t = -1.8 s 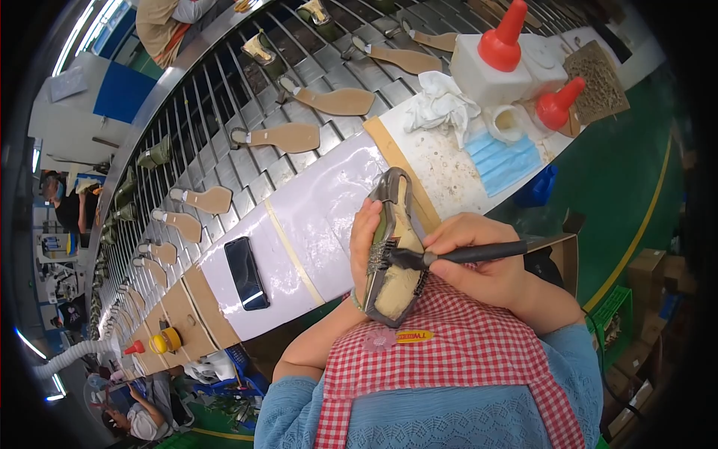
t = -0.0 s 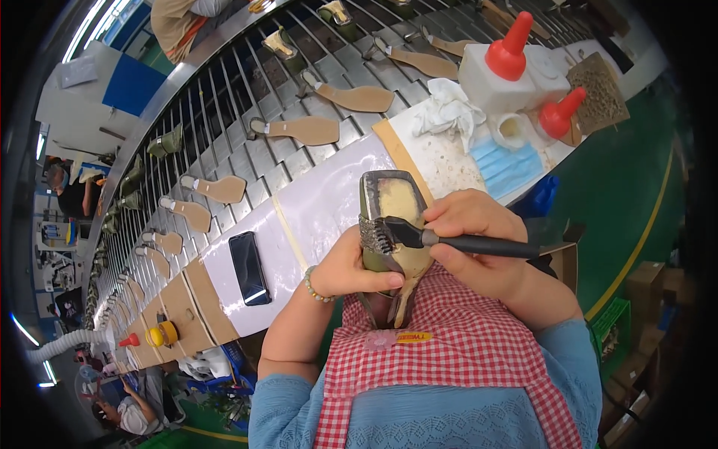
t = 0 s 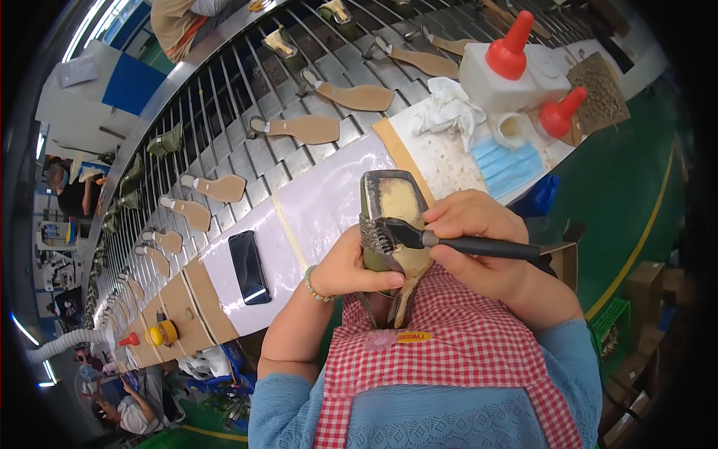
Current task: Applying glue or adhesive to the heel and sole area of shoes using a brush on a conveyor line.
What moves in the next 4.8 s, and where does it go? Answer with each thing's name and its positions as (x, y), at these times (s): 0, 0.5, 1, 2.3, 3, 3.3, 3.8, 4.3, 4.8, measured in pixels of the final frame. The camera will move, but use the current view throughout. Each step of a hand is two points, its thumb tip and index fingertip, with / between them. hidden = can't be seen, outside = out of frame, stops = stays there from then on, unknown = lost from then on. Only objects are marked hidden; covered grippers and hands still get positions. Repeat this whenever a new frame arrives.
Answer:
black glue brush: (454, 241) (467, 237) (526, 189) (546, 137) (451, 275) (447, 306) (445, 301) (432, 236) (413, 238)
olive green shoe: (393, 245) (399, 252) (395, 250) (361, 239) (384, 254) (383, 258) (371, 255) (339, 275) (339, 281)
left hand: (401, 281)/(411, 232) (401, 289)/(415, 239) (389, 289)/(406, 242) (331, 221)/(367, 208) (371, 238)/(386, 222) (369, 241)/(385, 226) (353, 238)/(372, 222) (371, 288)/(326, 245) (369, 292)/(333, 258)
right hand: (434, 249)/(443, 232) (449, 256)/(451, 237) (514, 204)/(516, 185) (561, 142)/(552, 142) (432, 292)/(433, 277) (430, 321)/(432, 305) (433, 319)/(433, 301) (417, 241)/(419, 228) (392, 243)/(398, 236)

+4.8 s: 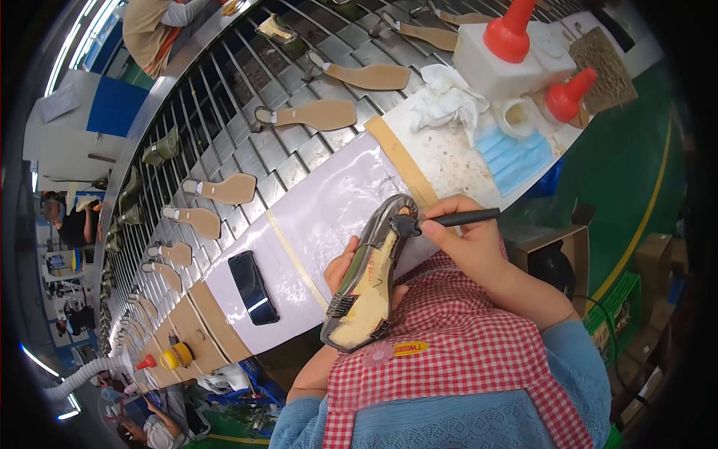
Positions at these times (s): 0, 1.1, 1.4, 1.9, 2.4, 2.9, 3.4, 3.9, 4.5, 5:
black glue brush: (447, 220) (430, 237) (458, 199) (440, 169) (409, 146) (414, 142) (468, 158) (525, 127) (524, 128) (520, 134)
olive green shoe: (368, 275) (362, 277) (297, 226) (196, 79) (231, 76) stops
olive green shoe: (162, 149) (162, 149) (162, 149) (162, 149) (162, 149) (164, 143) (173, 161) (287, 253) (271, 247) (305, 273)
left hand: (402, 283)/(362, 250) (397, 286)/(349, 252) (271, 222)/(280, 198) (203, 87)/(197, 74) (186, 110)/(197, 114) (179, 138)/(182, 136) (156, 173)/(164, 162) (332, 245)/(316, 193) (273, 248)/(281, 212) (357, 261)/(304, 218)
right hand: (425, 228)/(430, 219) (417, 250)/(418, 238) (449, 205)/(451, 191) (432, 175)/(435, 165) (403, 151)/(408, 144) (411, 143)/(417, 136) (464, 163)/(466, 150) (524, 134)/(532, 123) (519, 136)/(523, 128) (536, 131)/(527, 139)

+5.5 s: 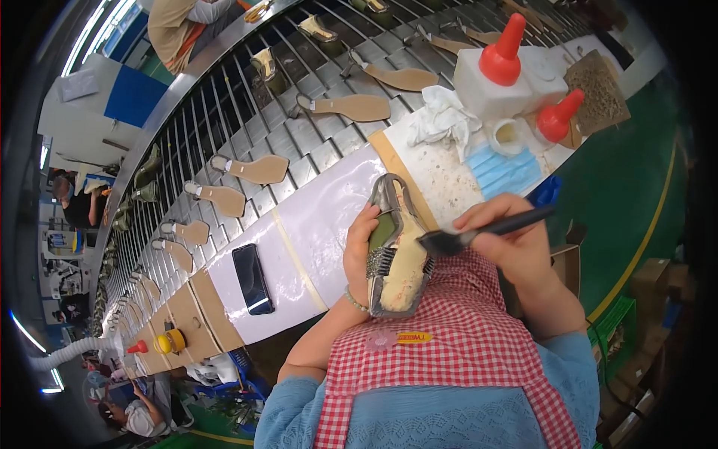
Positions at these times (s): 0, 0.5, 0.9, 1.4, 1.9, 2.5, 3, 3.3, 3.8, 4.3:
black glue brush: (485, 230) (449, 277) (444, 285) (445, 225) (435, 274) (437, 268) (441, 259) (423, 290) (431, 289) (527, 152)
olive green shoe: (397, 247) (393, 249) (389, 251) (350, 257) (371, 268) (372, 274) (369, 274) (368, 275) (368, 278) (329, 270)
left hand: (402, 247)/(371, 213) (400, 248)/(373, 220) (396, 250)/(370, 220) (336, 279)/(377, 230) (352, 304)/(397, 245) (350, 308)/(399, 251) (349, 301)/(395, 249) (350, 303)/(396, 254) (347, 305)/(395, 256) (295, 270)/(351, 241)
right hand: (477, 242)/(477, 221) (431, 289)/(435, 271) (428, 295)/(434, 276) (451, 219)/(445, 212) (418, 291)/(420, 275) (419, 283)/(422, 270) (429, 271)/(432, 250) (400, 296)/(413, 279) (413, 305)/(419, 286) (518, 158)/(528, 149)

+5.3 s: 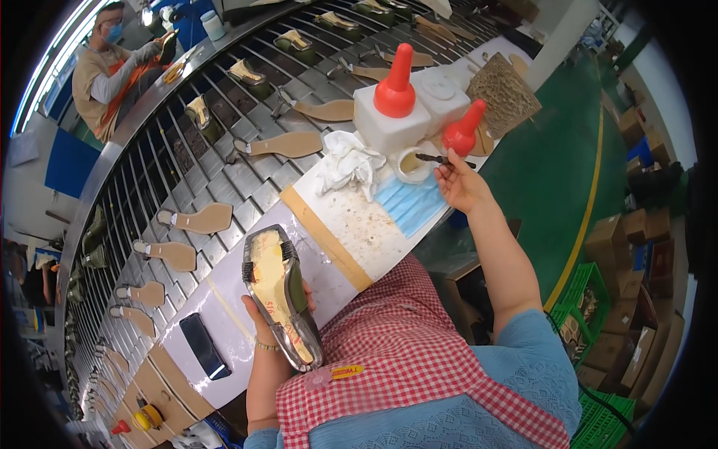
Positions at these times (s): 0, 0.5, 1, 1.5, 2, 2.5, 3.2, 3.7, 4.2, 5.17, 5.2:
black glue brush: (440, 159) (403, 258) (373, 309) (374, 321) (375, 292) (349, 282) (340, 297) (341, 284) (332, 270) (309, 220) (308, 219)
olive green shoe: (279, 295) (326, 284) (329, 295) (332, 298) (284, 288) (291, 328) (291, 332) (290, 334) (242, 295) (175, 139) (175, 139)
left hand: (233, 300)/(293, 267) (281, 272)/(329, 262) (291, 282)/(332, 268) (292, 287)/(338, 273) (247, 310)/(279, 262) (323, 343)/(268, 311) (323, 351)/(266, 320) (326, 353)/(264, 321) (210, 317)/(222, 280) (154, 157)/(147, 152) (155, 164)/(142, 161)
right hand: (450, 152)/(445, 160) (402, 271)/(399, 251) (359, 324)/(357, 309) (364, 346)/(360, 330) (375, 302)/(370, 281) (340, 290)/(339, 280) (328, 302)/(332, 292) (328, 294)/(330, 289) (326, 276)/(328, 265) (303, 225)/(309, 217) (303, 225)/(308, 216)

